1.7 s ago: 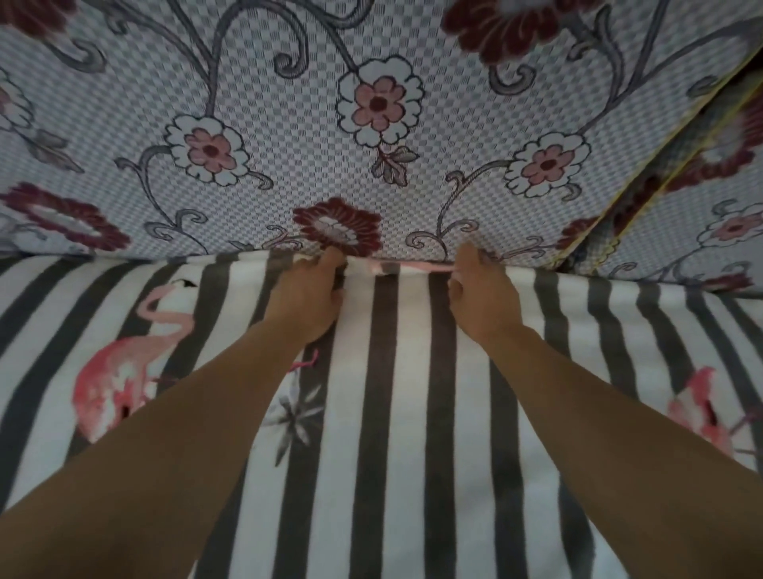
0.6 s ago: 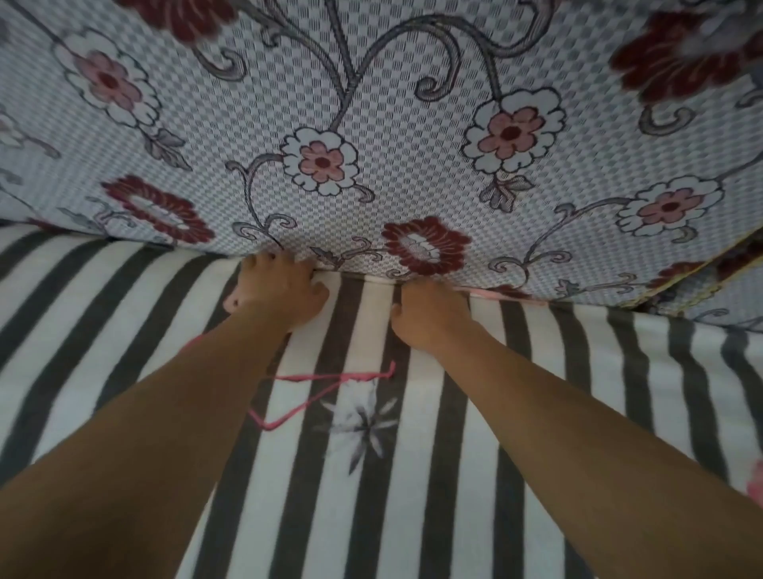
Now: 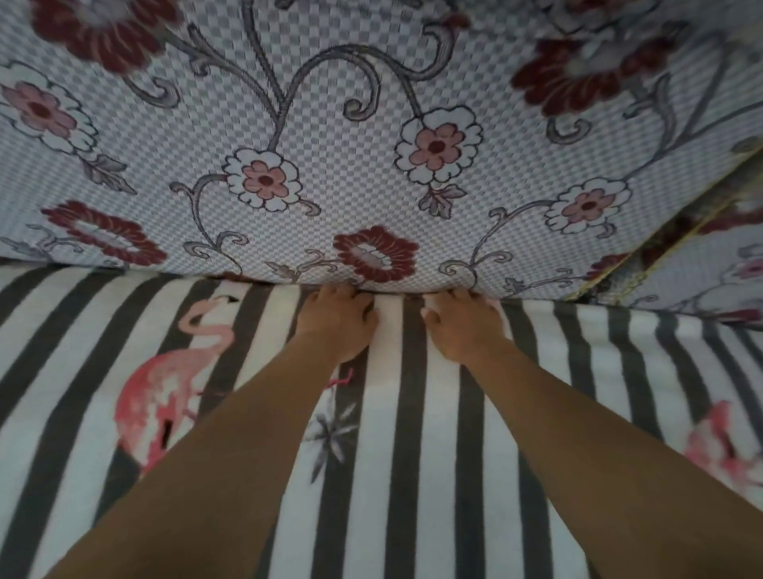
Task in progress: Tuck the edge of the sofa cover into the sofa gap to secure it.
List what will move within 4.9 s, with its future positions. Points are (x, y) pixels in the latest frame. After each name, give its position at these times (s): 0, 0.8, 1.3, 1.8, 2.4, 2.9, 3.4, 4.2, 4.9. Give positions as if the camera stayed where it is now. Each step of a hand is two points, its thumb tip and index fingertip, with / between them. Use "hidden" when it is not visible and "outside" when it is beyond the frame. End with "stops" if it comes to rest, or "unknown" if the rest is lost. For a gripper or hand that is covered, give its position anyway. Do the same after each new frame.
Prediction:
striped flamingo sofa cover: (405, 442) (333, 471) (333, 471) (350, 439) (364, 473) (347, 483) (403, 483) (462, 474) (538, 475)
left hand: (377, 311)/(369, 294) (565, 469)/(563, 416) outside outside outside outside outside outside outside
right hand: (425, 310)/(437, 292) (628, 462)/(599, 423) outside outside outside outside outside outside outside

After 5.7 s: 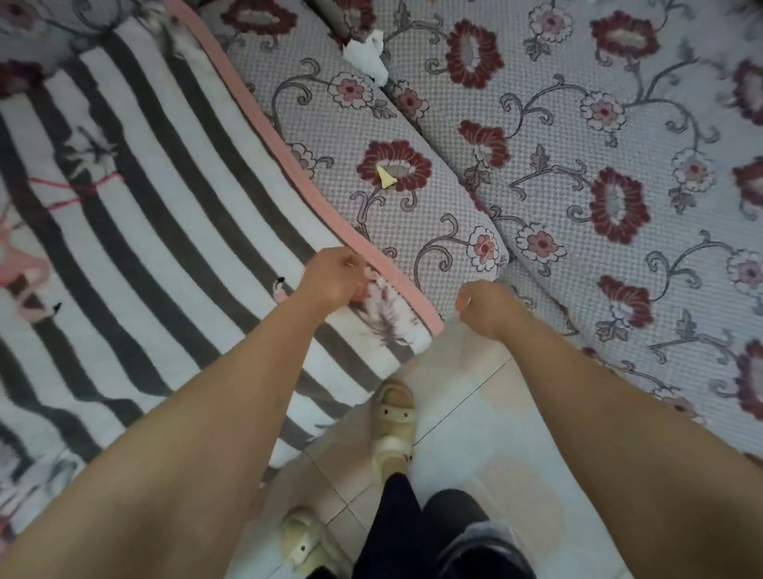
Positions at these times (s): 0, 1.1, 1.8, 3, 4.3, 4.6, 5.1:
striped flamingo sofa cover: (137, 286) (118, 315) (161, 266) (207, 234) (169, 272) (172, 271) (164, 280)
left hand: (359, 270)/(367, 272) (176, 155)/(178, 131) (141, 103)/(112, 64) (143, 59)/(129, 40) outside outside outside
right hand: (470, 304)/(464, 305) (267, 107)/(278, 104) (191, 5)/(205, 26) (196, 5)/outside (71, 89)/(79, 82) (71, 90)/(77, 80) outside

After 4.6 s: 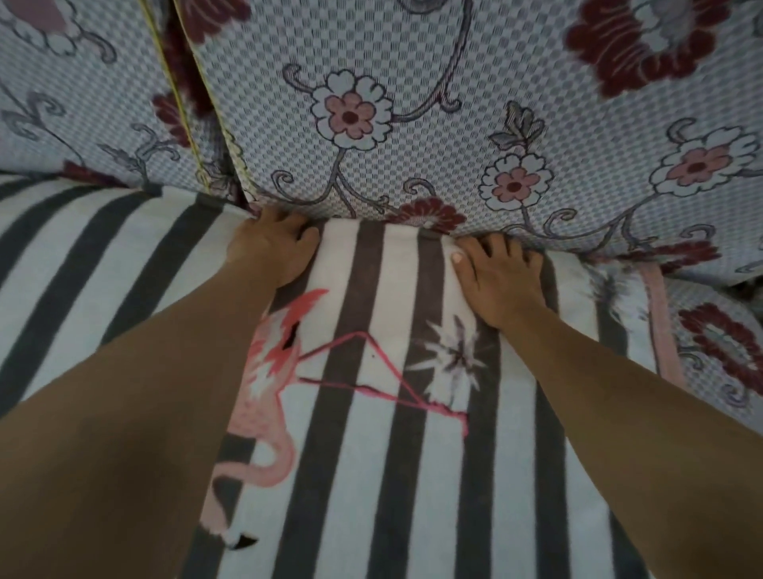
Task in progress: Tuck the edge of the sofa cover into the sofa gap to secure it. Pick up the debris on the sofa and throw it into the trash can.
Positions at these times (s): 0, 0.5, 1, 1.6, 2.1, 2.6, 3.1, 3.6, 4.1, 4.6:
striped flamingo sofa cover: (334, 406) (322, 399) (315, 394) (218, 411) stops
left hand: (311, 225)/(302, 214) (242, 226)/(223, 209) (271, 246)/(263, 214) outside/(328, 556) outside outside outside outside outside outside
right hand: (461, 254)/(465, 240) (300, 246)/(318, 230) (309, 252)/(321, 232) outside/(408, 512) outside outside outside outside outside outside

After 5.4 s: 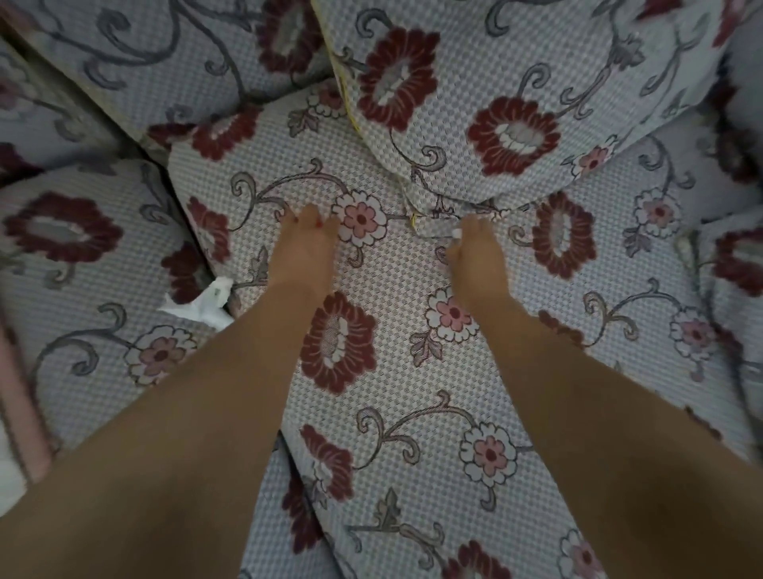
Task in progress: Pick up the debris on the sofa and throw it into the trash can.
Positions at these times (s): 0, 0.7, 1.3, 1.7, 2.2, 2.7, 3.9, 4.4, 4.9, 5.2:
large crumpled white tissue: (203, 306) (196, 307) (195, 316) (116, 362) outside outside hidden hidden hidden hidden
left hand: (304, 257)/(327, 212) (114, 319)/(113, 313) (58, 353)/(85, 360) (16, 392)/(56, 393) outside outside outside outside outside outside
right hand: (464, 243)/(461, 223) (205, 321)/(210, 285) (211, 307)/(211, 301) (146, 352)/(89, 371) outside outside outside outside outside outside

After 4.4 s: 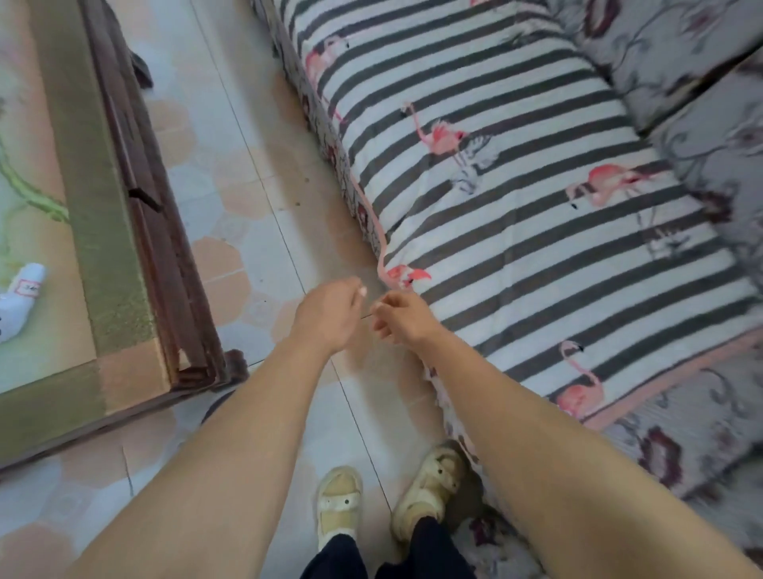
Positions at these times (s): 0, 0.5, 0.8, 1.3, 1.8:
striped flamingo sofa cover: (501, 155) (501, 155) (501, 155) (501, 155) (531, 236)
left hand: (359, 287)/(350, 304) (556, 265)/(548, 271) (590, 282)/(584, 281) (629, 399)/(623, 386) (640, 423)/(643, 414)
right hand: (380, 309)/(374, 318) (590, 285)/(578, 290) (645, 302)/(632, 305) (688, 366)/(688, 354) (695, 384)/(702, 359)

